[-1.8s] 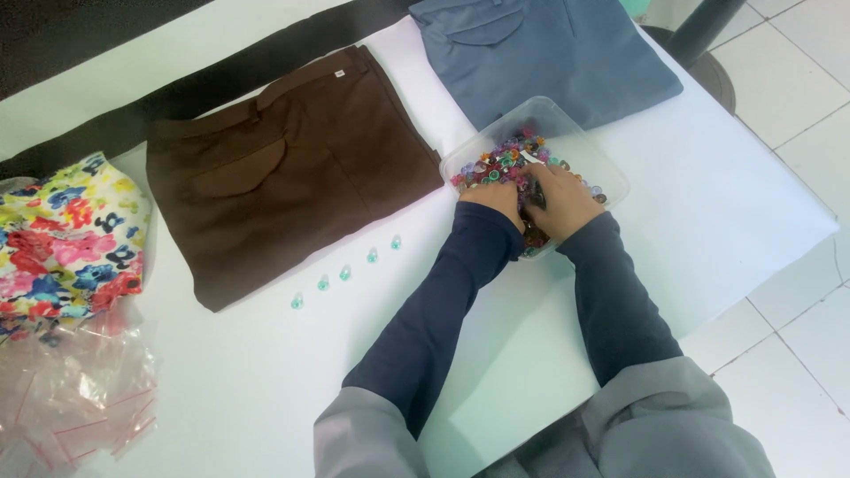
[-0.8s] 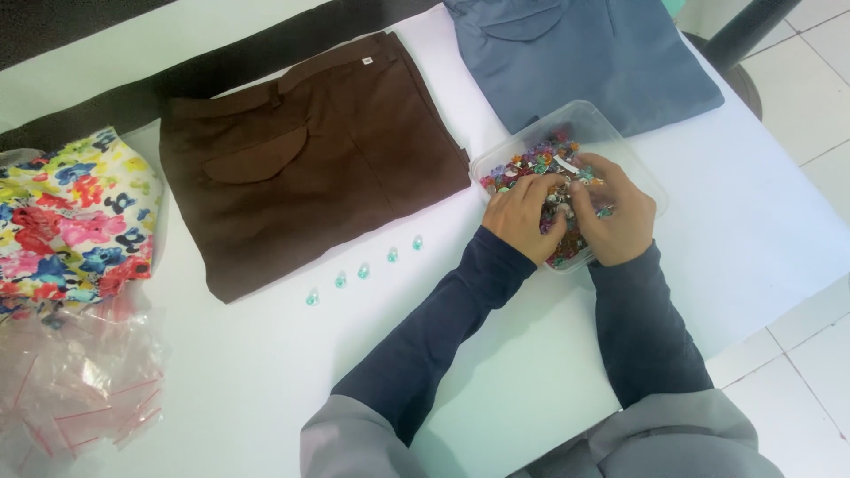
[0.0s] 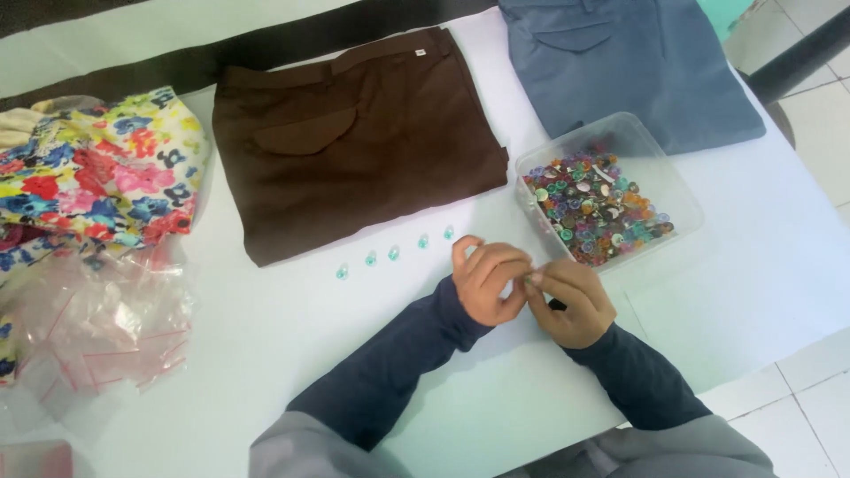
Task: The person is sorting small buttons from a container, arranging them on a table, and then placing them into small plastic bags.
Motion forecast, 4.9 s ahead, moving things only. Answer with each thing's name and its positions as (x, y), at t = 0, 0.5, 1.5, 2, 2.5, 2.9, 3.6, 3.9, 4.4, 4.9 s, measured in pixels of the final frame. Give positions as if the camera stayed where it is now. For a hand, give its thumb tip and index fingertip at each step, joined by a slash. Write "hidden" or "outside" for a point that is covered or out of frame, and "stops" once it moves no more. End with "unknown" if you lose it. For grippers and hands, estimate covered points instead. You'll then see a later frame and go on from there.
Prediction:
translucent teal button: (533, 272) (416, 276) (410, 269) stops
translucent teal button: hidden hidden hidden hidden (567, 192) (431, 262) (387, 282) stops
left hand: (520, 271)/(531, 272) (405, 289)/(397, 279) (526, 261)/(540, 243) (564, 217)/(554, 229) (558, 198)/(572, 176) (427, 267)/(433, 256) (384, 289)/(384, 280) (385, 289)/(383, 278) (380, 301)/(372, 278) (300, 394)/(283, 371)
right hand: (526, 279)/(533, 275) (417, 277)/(411, 271) (563, 215)/(552, 205) (569, 243)/(568, 210) (567, 203)/(575, 195) (436, 274)/(436, 264) (408, 279)/(403, 264) (411, 277)/(407, 266) (400, 290)/(394, 265) (311, 382)/(293, 365)

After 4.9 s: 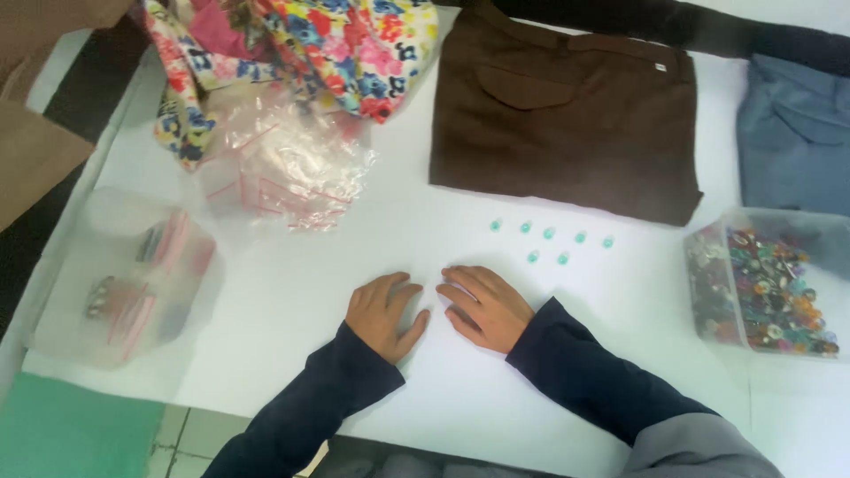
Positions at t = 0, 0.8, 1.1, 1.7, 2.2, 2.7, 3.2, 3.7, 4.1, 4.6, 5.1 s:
small clear zip bag with red seal: hidden hidden hidden (442, 226) (546, 261) (531, 264) (513, 295) (518, 301) (518, 302) (515, 305) (510, 300)
left hand: (425, 315)/(417, 288) (323, 203)/(317, 189) (314, 194)/(312, 191) (477, 279)/(474, 252) (559, 274)/(590, 246) (521, 255)/(527, 254) (533, 261)/(541, 270) (524, 273)/(536, 263) (523, 275)/(535, 260) (538, 294)/(553, 278) (532, 282)/(548, 275)
right hand: (444, 311)/(439, 288) (325, 195)/(329, 175) (328, 191)/(333, 175) (457, 256)/(460, 234) (564, 257)/(574, 251) (554, 263)/(556, 256) (546, 277)/(547, 274) (548, 277)/(543, 278) (535, 283)/(537, 279) (545, 292)/(530, 292) (533, 294)/(527, 297)

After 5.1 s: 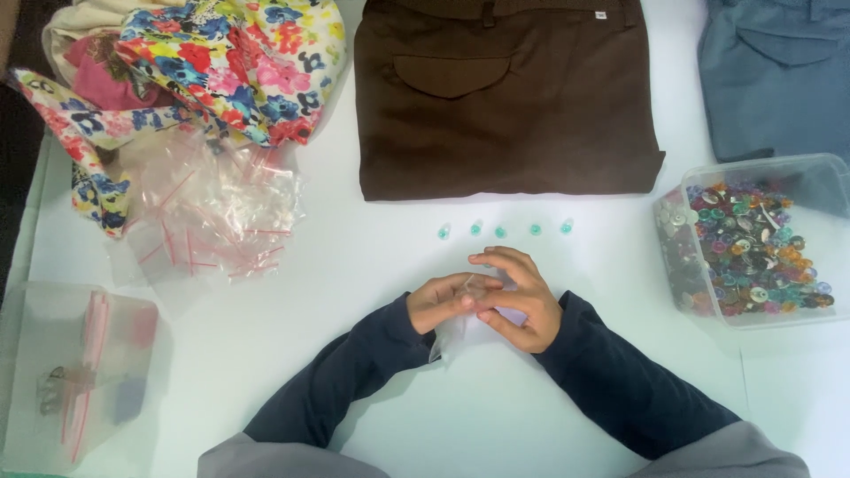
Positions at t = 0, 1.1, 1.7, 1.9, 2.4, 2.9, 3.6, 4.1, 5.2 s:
small clear zip bag with red seal: (457, 319) (448, 282) (443, 286) (451, 286) (470, 309) (449, 295) (465, 289) (464, 294) (475, 283)
translucent teal button: (514, 255) (514, 255) (515, 253) (521, 263) (461, 314) (457, 299) (452, 281) (455, 306) (458, 307)
left hand: (476, 296)/(498, 280) (429, 263)/(452, 233) (423, 253)/(452, 235) (444, 274)/(461, 240) (500, 339)/(503, 275) (423, 257)/(467, 238) (439, 254)/(459, 237) (433, 251)/(452, 242) (455, 292)/(442, 267)
right hand: (477, 311)/(474, 311) (485, 273)/(484, 262) (505, 256)/(517, 250) (511, 261)/(528, 256) (504, 314)/(494, 301) (461, 322)/(466, 305) (496, 291)/(486, 272) (479, 293)/(481, 295) (505, 267)/(508, 266)

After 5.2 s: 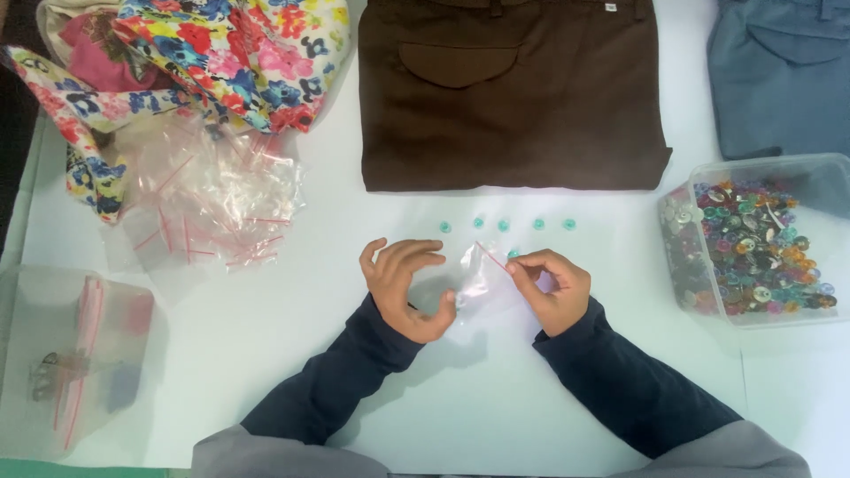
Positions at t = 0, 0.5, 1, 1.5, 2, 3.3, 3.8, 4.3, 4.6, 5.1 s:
small clear zip bag with red seal: (478, 279) (476, 282) (454, 272) (470, 271) (437, 278) (426, 255) (398, 246) (435, 259) (396, 249) (442, 263)
translucent teal button: (513, 254) (513, 254) (513, 254) (516, 268) (440, 284) hidden hidden hidden hidden hidden
translucent teal button: (445, 227) (445, 227) (445, 227) (445, 227) (445, 227) (445, 227) (445, 227) (463, 230) (474, 233) (494, 236)
translucent teal button: (478, 222) (478, 222) (478, 222) (478, 222) (478, 222) (478, 222) (455, 227) hidden hidden hidden
left hand: (458, 288)/(445, 262) (493, 298)/(474, 246) (481, 284)/(455, 236) (492, 294)/(475, 235) (469, 309)/(423, 239) (463, 262)/(418, 215) (435, 241)/(380, 208) (474, 275)/(438, 222) (413, 237)/(373, 205) (477, 278)/(451, 222)
right hand: (508, 264)/(512, 263) (489, 289)/(497, 284) (517, 260)/(513, 246) (514, 268)/(523, 266) (507, 261)/(498, 236) (490, 268)/(483, 248) (458, 232)/(451, 222) (484, 254)/(473, 244) (439, 260)/(421, 240) (494, 239)/(499, 232)

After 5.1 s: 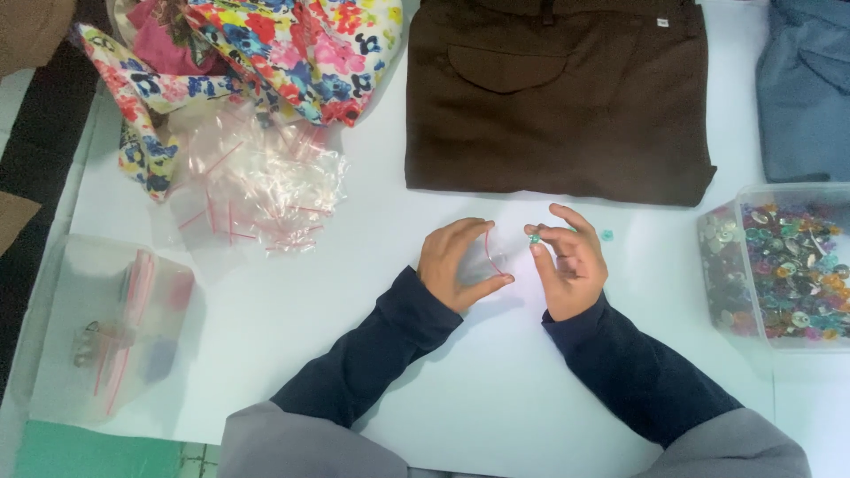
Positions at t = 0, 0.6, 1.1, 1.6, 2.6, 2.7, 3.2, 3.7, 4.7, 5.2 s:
small clear zip bag with red seal: (481, 263) (475, 250) (542, 273) (564, 264) (542, 243) (541, 243) (555, 265) (575, 283) (565, 282) (563, 283)
translucent teal button: (577, 230) (577, 230) (602, 259) hidden hidden hidden hidden hidden hidden hidden
translucent teal button: (607, 235) (607, 235) (607, 235) (607, 235) (607, 235) (607, 235) (607, 235) (607, 235) (596, 290) hidden
left hand: (515, 280)/(493, 223) (502, 264)/(469, 210) (561, 303)/(552, 242) (592, 289)/(575, 223) (531, 217)/(529, 205) (525, 215)/(527, 204) (591, 288)/(560, 240) (589, 307)/(597, 249) (593, 312)/(595, 246) (587, 304)/(589, 254)
right hand: (536, 243)/(541, 236) (558, 247)/(555, 225) (601, 264)/(612, 257) (606, 274)/(619, 266) (520, 348)/(527, 327) (530, 324)/(536, 316) (608, 256)/(615, 265) (584, 289)/(606, 293) (597, 292)/(609, 286) (565, 295)/(585, 255)

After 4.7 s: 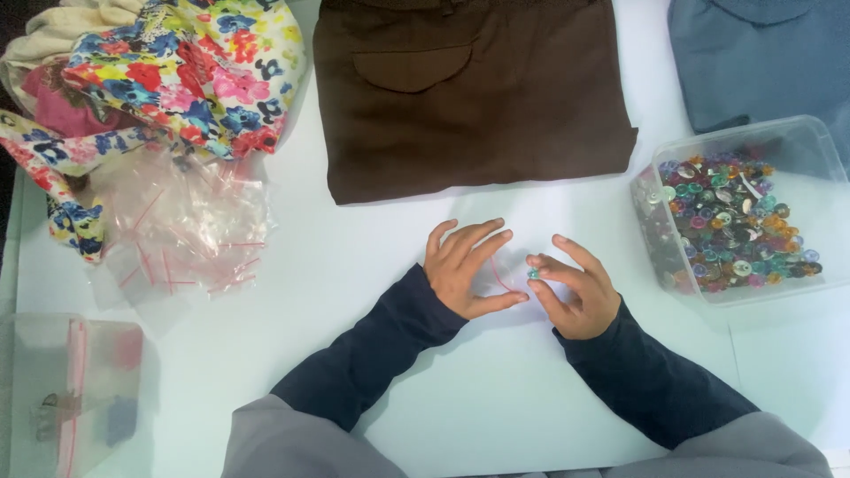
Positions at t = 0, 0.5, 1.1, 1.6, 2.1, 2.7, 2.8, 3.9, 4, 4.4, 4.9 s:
small clear zip bag with red seal: (494, 274) (495, 274) (508, 239) (505, 231) (523, 227) (527, 235) (526, 235) (538, 249) (538, 250) (535, 243) (524, 241)
left hand: (529, 297)/(513, 233) (524, 290)/(512, 241) (485, 243)/(492, 232) (500, 251)/(502, 242) (510, 263)/(506, 237) (514, 275)/(510, 250) (512, 271)/(509, 255) (514, 275)/(509, 261) (513, 274)/(508, 258) (504, 260)/(503, 255) (508, 263)/(503, 260)
right hand: (530, 277)/(538, 269) (500, 286)/(512, 242) (555, 264)/(548, 223) (518, 262)/(523, 241) (534, 246)/(530, 240) (515, 260)/(521, 254) (515, 262)/(520, 254) (518, 260)/(517, 258) (520, 262)/(517, 259) (520, 260)/(520, 253) (515, 262)/(514, 259)

